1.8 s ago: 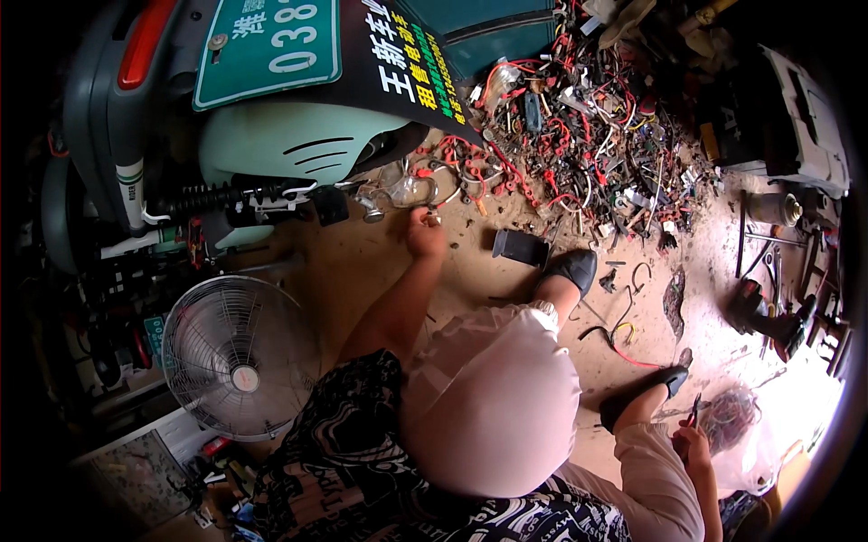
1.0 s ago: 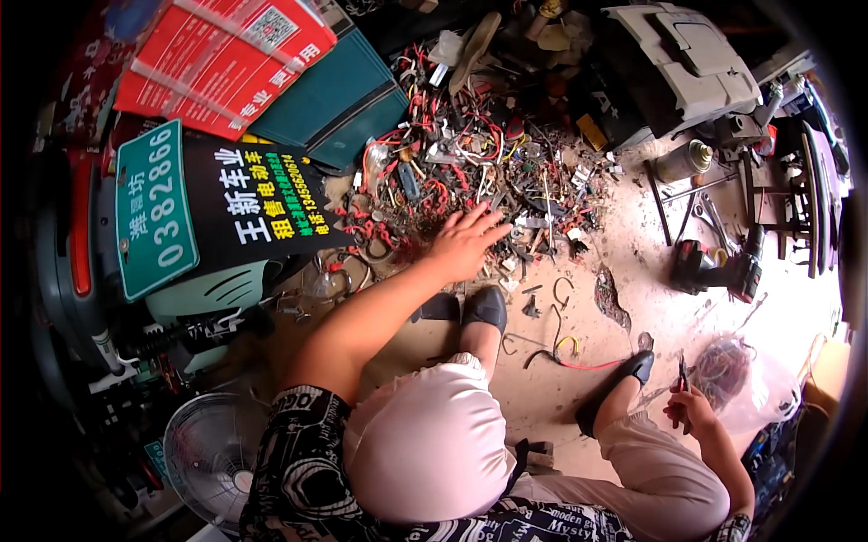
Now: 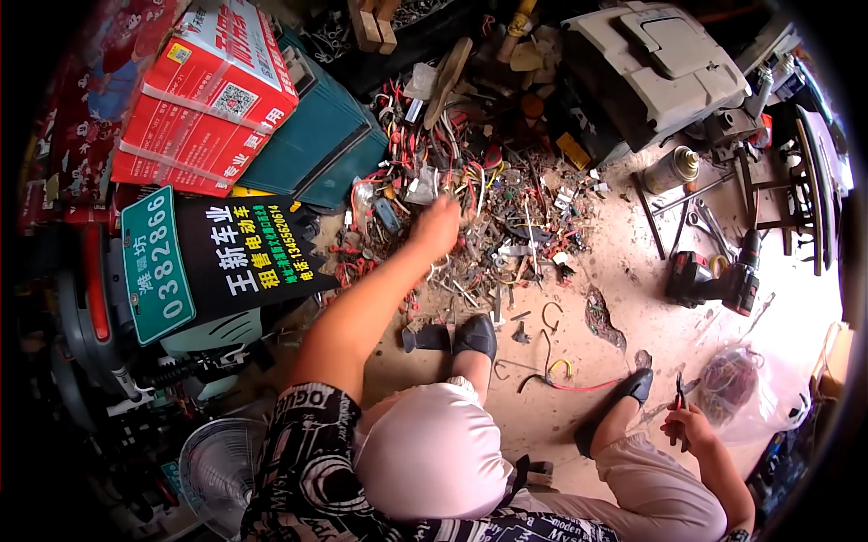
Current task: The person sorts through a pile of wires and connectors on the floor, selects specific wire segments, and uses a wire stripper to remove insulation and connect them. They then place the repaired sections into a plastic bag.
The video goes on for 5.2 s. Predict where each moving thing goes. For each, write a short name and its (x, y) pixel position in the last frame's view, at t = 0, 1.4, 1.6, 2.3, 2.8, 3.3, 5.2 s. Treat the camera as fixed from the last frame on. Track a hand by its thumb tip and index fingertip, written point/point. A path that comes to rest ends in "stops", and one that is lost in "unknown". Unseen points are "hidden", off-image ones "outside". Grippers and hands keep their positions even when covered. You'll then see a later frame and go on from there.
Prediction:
left hand: (457, 225)/(451, 221) (434, 255)/(441, 241) (389, 257)/(397, 248) (386, 231)/(393, 227) (524, 354)/(530, 359) (525, 374)/(546, 352) (468, 264)/(478, 244)

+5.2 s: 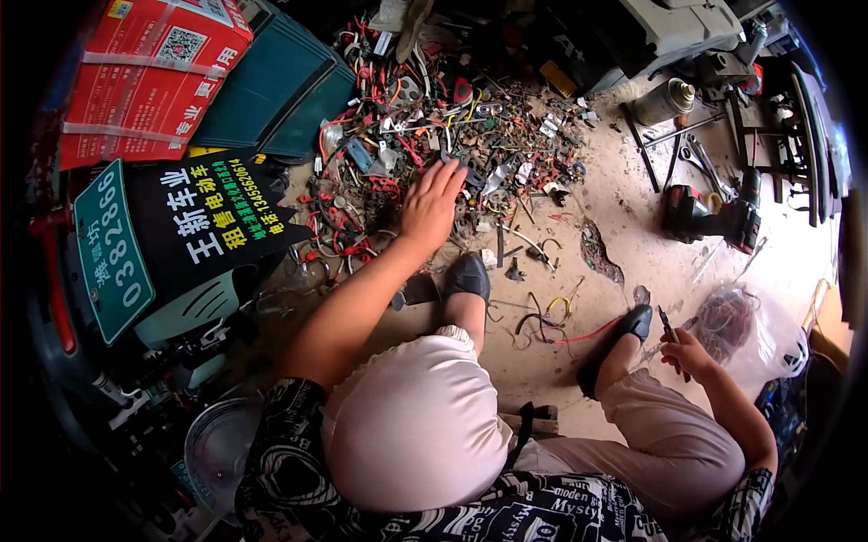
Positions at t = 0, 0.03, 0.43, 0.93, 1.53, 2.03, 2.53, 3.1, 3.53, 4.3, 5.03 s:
wire cutter pliers: (671, 335) (671, 335) (671, 337) (671, 337) (672, 337) (674, 329) (673, 331) (669, 326) (691, 288) (796, 376) (771, 364)
thin blue and black wires with connector: hidden hidden hidden hidden hidden hidden hidden (486, 151) (623, 208) (742, 393) (743, 356)
left hand: (451, 200)/(460, 178) (451, 196)/(462, 174) (393, 220)/(403, 204) (439, 215)/(451, 189) (435, 159)/(432, 140) (457, 200)/(465, 177) (446, 192)/(440, 188) (482, 151)/(474, 143) (597, 204)/(597, 197) (737, 385)/(725, 363) (740, 348)/(722, 338)
right hand: (665, 348)/(663, 343) (665, 348)/(663, 342) (664, 350)/(664, 344) (664, 348)/(664, 342) (664, 349)/(664, 343) (666, 342)/(666, 336) (667, 343)/(666, 337) (664, 341)/(662, 333) (683, 330)/(674, 305) (768, 423)/(781, 355) (751, 401)/(737, 369)

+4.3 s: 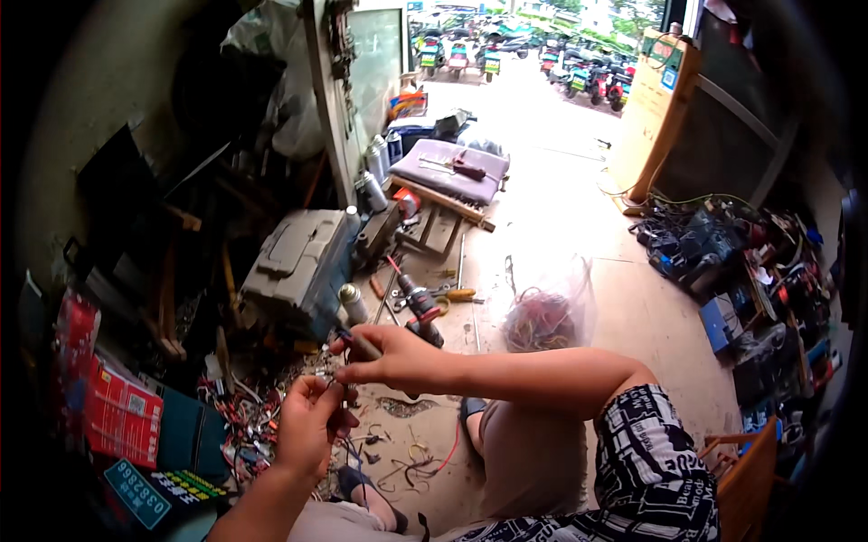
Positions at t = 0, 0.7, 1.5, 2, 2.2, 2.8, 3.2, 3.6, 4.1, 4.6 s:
wire cutter pliers: (361, 344) (361, 357) (400, 287) (352, 332) (368, 332) (362, 357) (369, 372) stops
thin blue and black wires with connector: (334, 383) (340, 375) (388, 353) (360, 393) (347, 387) (328, 394) (341, 410) (338, 418) (331, 406) (332, 415)
left hand: (334, 384)/(326, 386) (336, 375)/(341, 380) (358, 439)/(356, 404) (354, 378)/(343, 370) (335, 372)/(328, 366) (328, 378)/(321, 341) (341, 396)/(334, 357) (340, 401)/(331, 362) (324, 388)/(317, 356) (331, 390)/(324, 357)
right hand: (341, 374)/(338, 356) (351, 379)/(359, 378) (385, 310)/(394, 314) (350, 360)/(357, 361) (359, 358)/(371, 359) (373, 381)/(382, 360) (386, 392)/(395, 372) (388, 394)/(391, 373) (385, 393)/(385, 370) (384, 394)/(383, 371)

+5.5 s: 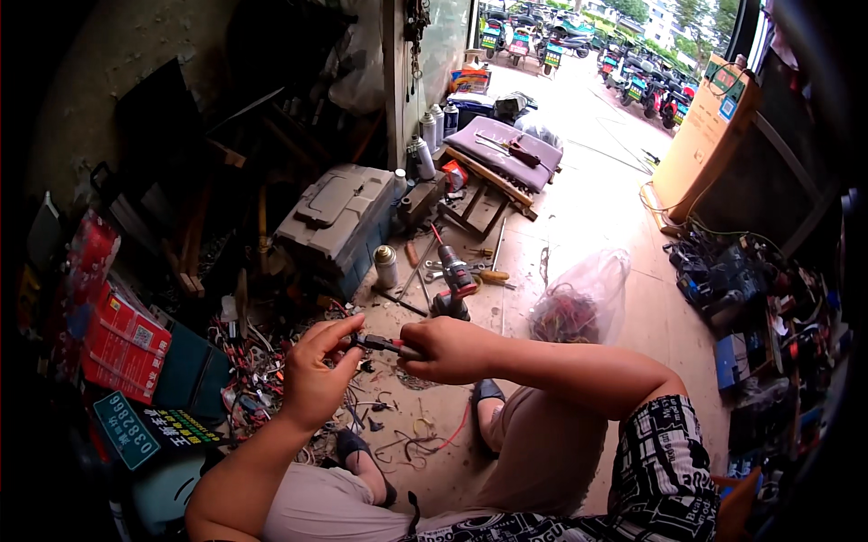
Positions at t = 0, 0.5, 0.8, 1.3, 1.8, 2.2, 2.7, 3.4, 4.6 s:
wire cutter pliers: (388, 346) (389, 343) (384, 341) (374, 336) (401, 327) (404, 330) (405, 331) (405, 332) (410, 338)
thin blue and black wires with connector: (349, 373) (355, 372) (351, 372) (337, 370) (354, 378) (356, 382) (362, 383) (358, 384) (380, 379)
left hand: (358, 355)/(361, 319) (361, 351)/(370, 322) (363, 353)/(364, 318) (363, 348)/(357, 314) (365, 344)/(364, 298) (370, 347)/(372, 303) (374, 346)/(370, 302) (372, 347)/(374, 304) (384, 353)/(382, 326)
right hand: (406, 365)/(421, 352) (403, 352)/(418, 344) (405, 350)/(419, 341) (406, 342)/(416, 337) (412, 342)/(416, 325) (416, 348)/(419, 329) (416, 349)/(425, 332) (417, 347)/(423, 332) (424, 338)/(441, 333)

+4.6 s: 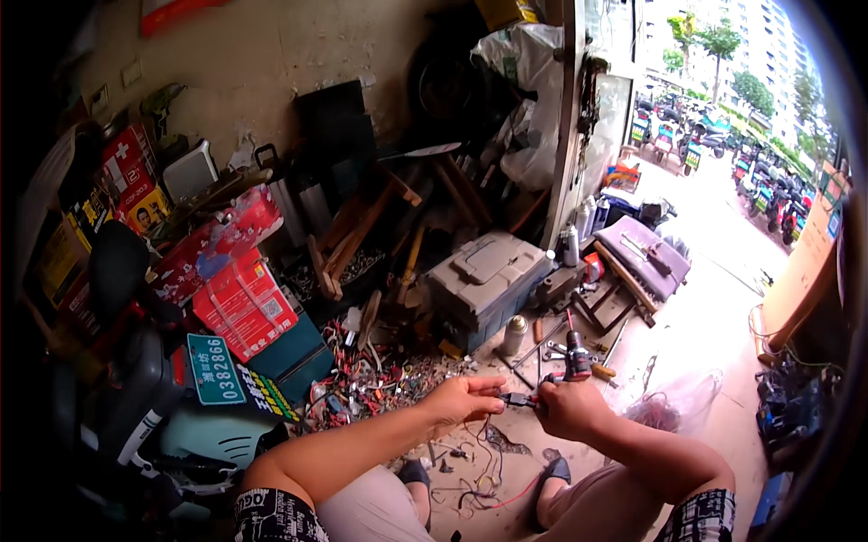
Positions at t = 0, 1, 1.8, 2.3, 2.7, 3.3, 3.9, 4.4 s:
wire cutter pliers: (525, 401) (527, 382) (544, 368) (536, 366) (523, 384) (520, 384) (521, 393) (522, 397)
thin blue and black wires with connector: (486, 427) (513, 411) (521, 399) (505, 397) (490, 391) (489, 394) (483, 405) (481, 419)
left hand: (500, 406)/(504, 385) (497, 369)/(504, 370) (497, 367)/(503, 376) (504, 379)/(507, 381) (491, 368)/(491, 366) (493, 372)/(493, 370) (494, 379)/(493, 381) (493, 389)/(492, 392)
right hand: (538, 404)/(552, 405) (514, 397)/(514, 403) (524, 380)/(524, 383) (517, 382)/(516, 382) (516, 398)/(524, 400) (514, 404)/(522, 405) (512, 405)/(533, 414) (530, 405)/(544, 407)

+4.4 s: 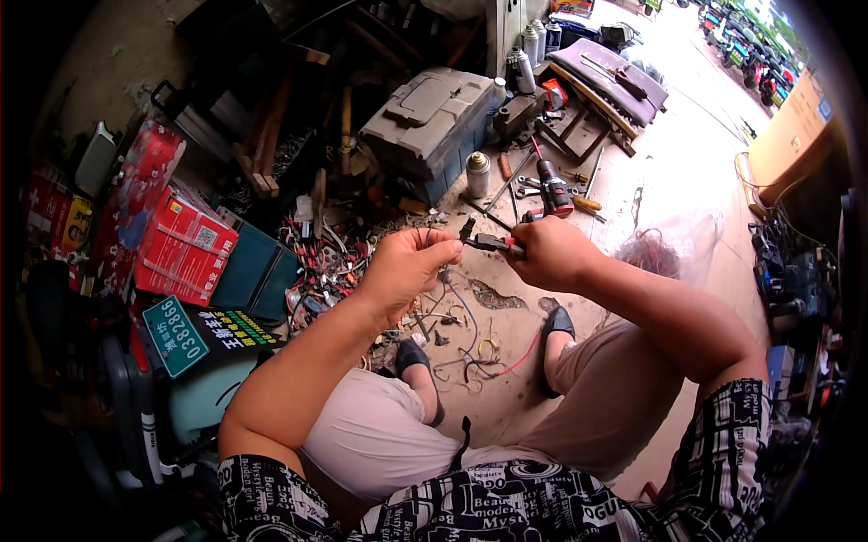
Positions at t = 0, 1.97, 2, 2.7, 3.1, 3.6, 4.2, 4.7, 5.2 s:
wire cutter pliers: (496, 245) (714, 209) (721, 218) (724, 247) (682, 230) (639, 258) (664, 283) (621, 326) (700, 316)
clear plastic bag of wires: (660, 251) (660, 251) (660, 251) (660, 251) (686, 249) (670, 267) (652, 265) (650, 285) (665, 270)
bunch of red, black and yellow wire pieces: (483, 363) (489, 365) (492, 362) (491, 370) (487, 366) (464, 347) (660, 231) (654, 268) (616, 241)
left hand: (455, 243)/(455, 246) (497, 351)/(493, 352) (496, 354)/(493, 353) (491, 389)/(495, 356) (476, 384)/(481, 372) (462, 365)/(464, 361) (641, 238)/(644, 232) (646, 255)/(648, 248) (610, 249)/(608, 241)
right hand: (509, 255)/(527, 254) (691, 221)/(696, 236) (699, 227)/(702, 242) (707, 242)/(714, 249) (668, 234)/(666, 235) (633, 264)/(624, 270) (650, 281)/(644, 283) (628, 305)/(626, 309) (702, 307)/(693, 297)

